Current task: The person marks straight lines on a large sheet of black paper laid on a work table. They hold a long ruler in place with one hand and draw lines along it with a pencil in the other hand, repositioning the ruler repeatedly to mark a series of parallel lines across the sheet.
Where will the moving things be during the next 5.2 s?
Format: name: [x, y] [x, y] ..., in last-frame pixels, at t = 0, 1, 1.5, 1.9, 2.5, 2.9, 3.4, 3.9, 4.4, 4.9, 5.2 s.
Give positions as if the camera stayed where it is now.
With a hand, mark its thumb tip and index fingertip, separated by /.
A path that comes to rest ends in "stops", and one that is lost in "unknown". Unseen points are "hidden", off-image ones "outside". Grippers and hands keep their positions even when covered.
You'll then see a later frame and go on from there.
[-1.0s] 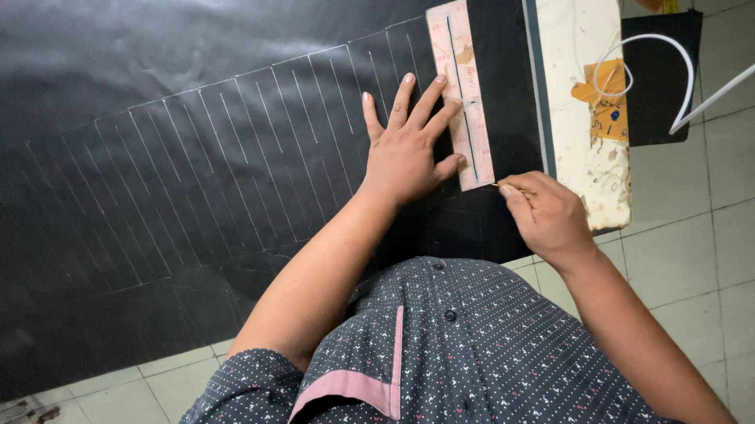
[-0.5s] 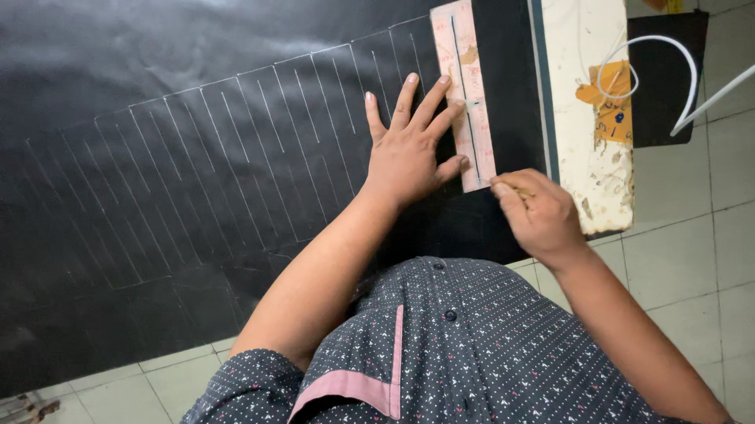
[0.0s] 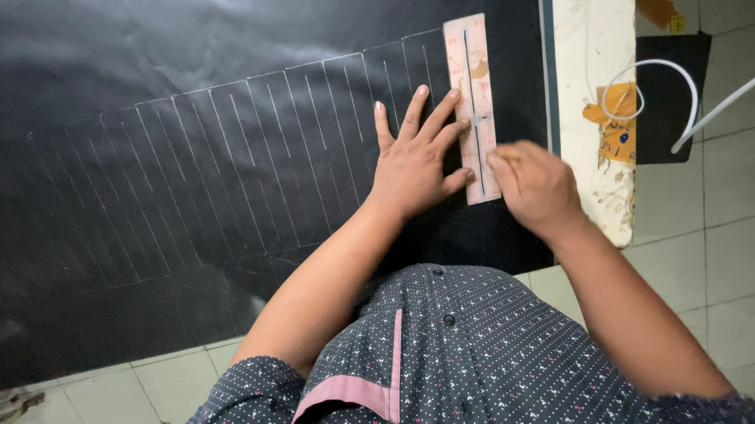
pink slotted ruler: [473, 110] [472, 111] [505, 103] [504, 104] [504, 102] [503, 101] [504, 104] [503, 103] [504, 105] stops
thin yellowish pencil: [505, 158] [506, 118] [550, 157] [543, 163] [546, 165] [542, 166] [545, 170] [541, 170] [546, 164] [544, 9] outside
left hand: [468, 176]/[464, 124] [467, 178]/[463, 121] [488, 177]/[492, 105] [491, 177]/[492, 105] [494, 168]/[492, 105] [490, 168]/[490, 105] [492, 170]/[492, 106] [491, 170]/[489, 107] [491, 172]/[489, 113] [493, 175]/[500, 80] [492, 177]/[501, 84]
right hand: [494, 159]/[494, 157] [499, 115]/[494, 115] [533, 167]/[538, 142] [527, 173]/[530, 143] [528, 170]/[528, 140] [525, 174]/[524, 142] [527, 176]/[526, 142] [525, 175]/[523, 143] [535, 170]/[531, 143] outside outside

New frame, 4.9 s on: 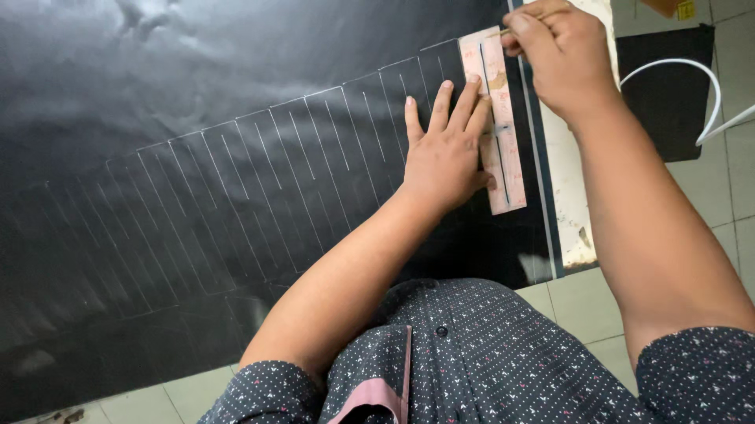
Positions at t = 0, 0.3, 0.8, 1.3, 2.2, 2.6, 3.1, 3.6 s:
thin yellowish pencil: [519, 27] [491, 18] [524, 13] [542, 172] [517, 230] [537, 214] [525, 74] [512, 79]
left hand: [488, 187]/[486, 95] [486, 189]/[487, 98] [487, 188]/[486, 100] [486, 186]/[495, 110] [482, 185]/[475, 115] stops
right hand: [521, 16]/[505, 18] [479, 8]/[468, 19] [514, 9]/[508, 16] [532, 176]/[534, 171] [509, 227]/[506, 222] [523, 208]/[522, 207] [511, 78]/[504, 75] [497, 82]/[498, 80]

